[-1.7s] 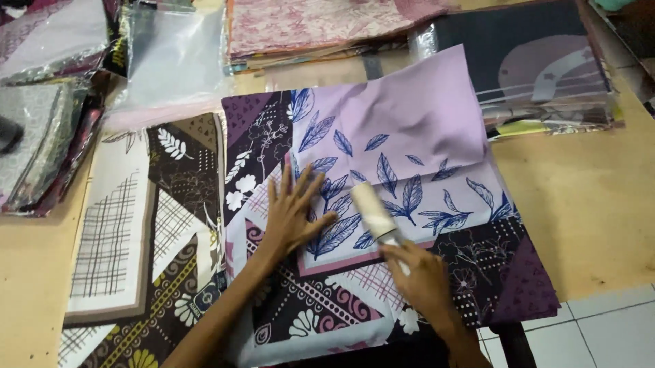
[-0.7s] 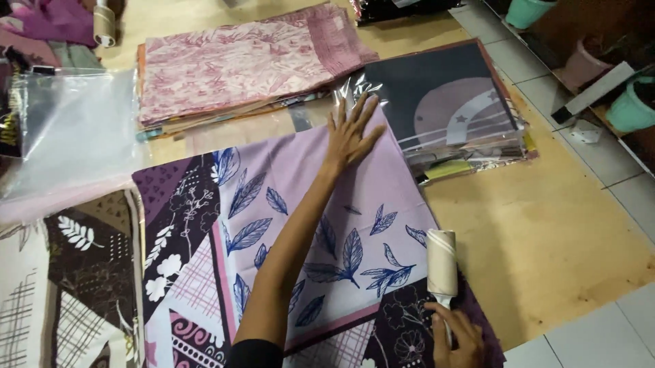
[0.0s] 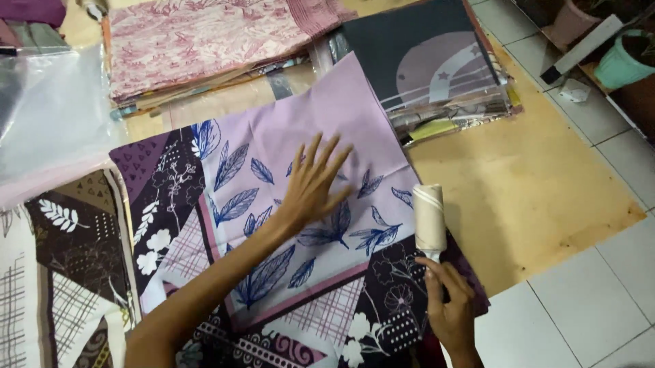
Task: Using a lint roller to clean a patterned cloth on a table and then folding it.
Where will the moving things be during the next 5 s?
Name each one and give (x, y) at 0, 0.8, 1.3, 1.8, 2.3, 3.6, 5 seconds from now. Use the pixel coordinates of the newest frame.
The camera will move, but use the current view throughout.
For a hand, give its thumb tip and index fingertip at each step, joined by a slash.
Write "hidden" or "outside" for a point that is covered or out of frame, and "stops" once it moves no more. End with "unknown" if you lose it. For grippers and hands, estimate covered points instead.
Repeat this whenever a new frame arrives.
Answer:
lint roller with white handle: (431, 238) (401, 236) (456, 256) (476, 287) (490, 304) (454, 235) (436, 189)
left hand: (354, 185)/(351, 145) (293, 283)/(271, 226) (298, 305)/(274, 236) (318, 353)/(307, 271) (325, 366)/(317, 280) (318, 327)/(311, 262) (305, 266)/(293, 220)
right hand: (430, 273)/(416, 262) (398, 262)/(397, 268) (451, 286)/(443, 280) (471, 320)/(464, 311) (487, 334)/(478, 328) (452, 278)/(466, 269) (443, 217)/(450, 208)

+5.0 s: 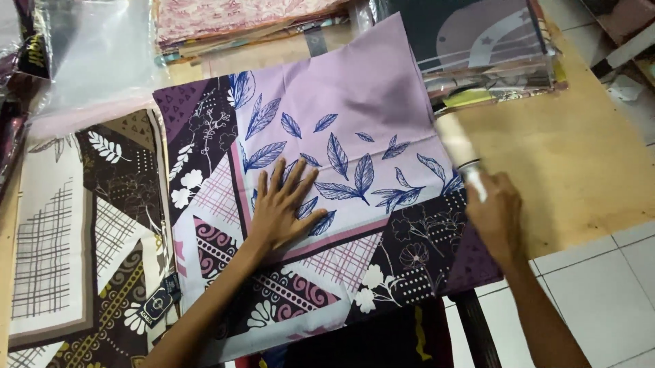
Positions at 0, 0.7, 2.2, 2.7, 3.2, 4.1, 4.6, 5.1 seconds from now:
lint roller with white handle: (464, 156) (256, 227) (272, 345) (469, 280) (488, 278) (400, 218) (445, 169) (415, 177)
left hand: (327, 213)/(319, 170) (219, 171)/(228, 160) (238, 334)/(232, 283) (274, 329)/(252, 280) (275, 330)/(252, 281) (298, 236)/(289, 192) (302, 219)/(293, 173) (298, 223)/(287, 170)
right hand: (468, 185)/(476, 177) (286, 237)/(279, 225) outside (465, 301)/(451, 296) (488, 302)/(475, 297) (404, 255)/(413, 238) (441, 195)/(454, 184) (413, 207)/(424, 191)

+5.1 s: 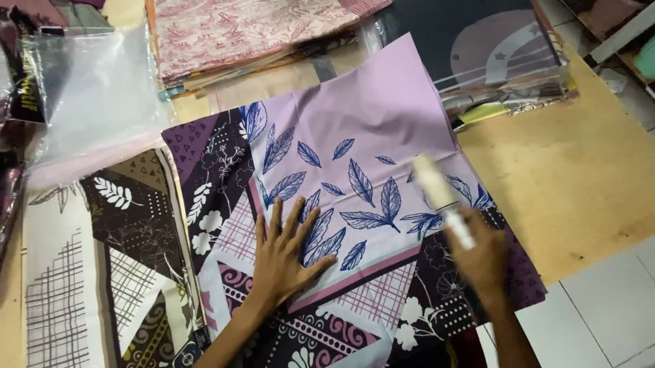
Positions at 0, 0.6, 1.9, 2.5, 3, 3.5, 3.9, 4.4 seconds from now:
lint roller with white handle: (443, 199) (444, 197) (470, 223) (468, 241) (496, 239) (464, 256) (408, 308) (508, 276)
left hand: (335, 261)/(317, 206) (333, 263)/(315, 208) (339, 278)/(317, 210) (341, 276)/(318, 208) (340, 276)/(318, 209) (342, 275)/(320, 209) (370, 323)/(362, 245) (367, 323)/(364, 248)
right hand: (444, 229)/(454, 213) (448, 228)/(457, 208) (469, 254)/(483, 240) (468, 277)/(479, 259) (494, 268)/(511, 256) (471, 291)/(480, 268) (421, 345)/(429, 317) (509, 310)/(522, 298)

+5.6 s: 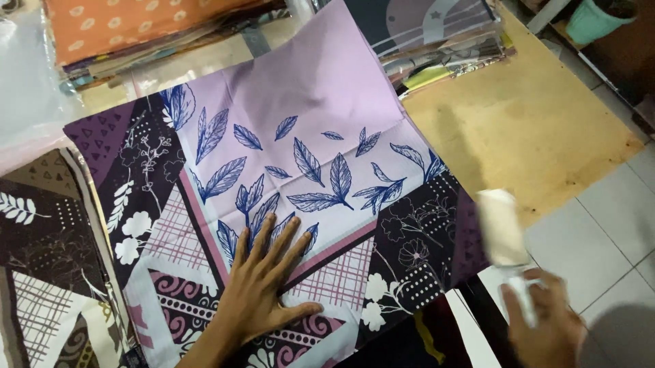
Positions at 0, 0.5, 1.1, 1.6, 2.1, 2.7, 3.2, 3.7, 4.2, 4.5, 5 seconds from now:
lint roller with white handle: (508, 254) (497, 242) (463, 197) (388, 159) (345, 202) (330, 251) (389, 207) (441, 161) (452, 187) (437, 255) (464, 260)
left hand: (322, 310)/(311, 231) (320, 313)/(308, 232) (285, 274)/(260, 207) (265, 254)/(238, 197) (259, 257)/(230, 195) (258, 257)/(230, 196) (257, 258)/(231, 196) (264, 256)/(238, 198) (258, 261)/(230, 198) (258, 260)/(232, 198) (259, 258)/(236, 196)
right hand: (507, 285)/(526, 278) (497, 273)/(514, 261) (463, 230)/(479, 213) (394, 185)/(403, 174) (361, 232)/(368, 211) (350, 283)/(358, 263) (394, 244)/(407, 229) (441, 188)/(456, 180) (452, 216)/(465, 206) (449, 287)/(459, 276) (467, 289)/(479, 282)

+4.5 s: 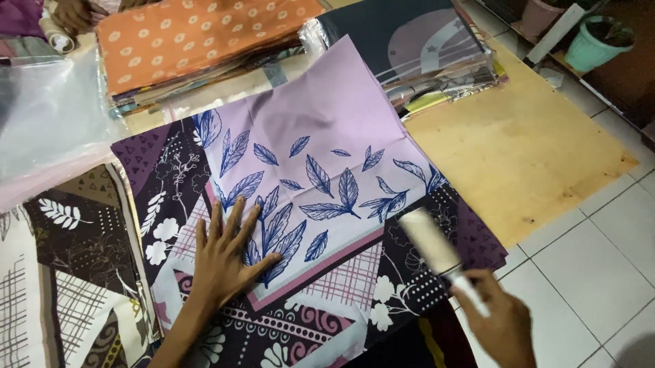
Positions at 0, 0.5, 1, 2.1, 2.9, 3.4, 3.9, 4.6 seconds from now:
lint roller with white handle: (444, 261) (469, 265) (284, 265) (303, 344) (436, 272) (497, 227) (503, 192) (285, 77)
purple leaf-patterned cloth: (302, 212) (302, 212) (302, 212) (302, 212) (302, 212) (302, 212) (307, 225) (294, 242)
left hand: (277, 260)/(255, 203) (278, 258)/(258, 203) (203, 214)/(221, 201) (210, 352)/(218, 305) (280, 345)/(256, 304) (368, 159)/(353, 113) (359, 90)/(354, 58) (243, 220)/(237, 212)
right hand: (456, 291)/(466, 281) (474, 293)/(485, 286) (313, 288)/(308, 264) (323, 349)/(314, 367) (455, 292)/(440, 295) (500, 254)/(482, 250) (496, 221)/(505, 220) (293, 103)/(297, 92)

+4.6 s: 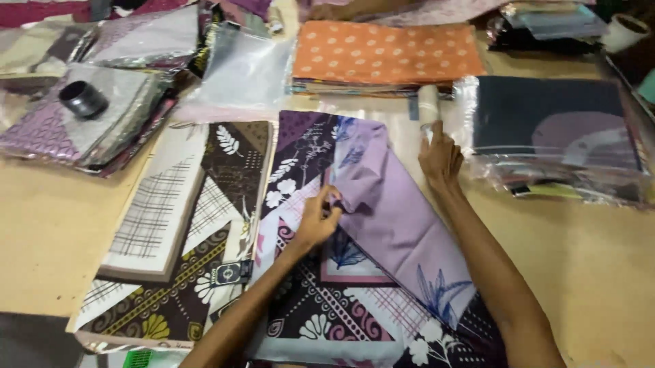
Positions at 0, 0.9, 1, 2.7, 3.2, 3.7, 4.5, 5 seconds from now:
lint roller with white handle: (430, 118) (430, 132) stops
purple leaf-patterned cloth: (363, 250) (366, 246) (364, 247) (393, 306) (406, 270) (419, 235) (373, 283) (377, 286)
left hand: (340, 211)/(340, 202) (349, 213)/(352, 203) (349, 213)/(351, 202) outside unknown
right hand: (425, 140)/(433, 133) (349, 222)/(357, 214) (354, 222)/(358, 210) (552, 272)/(553, 252) unknown

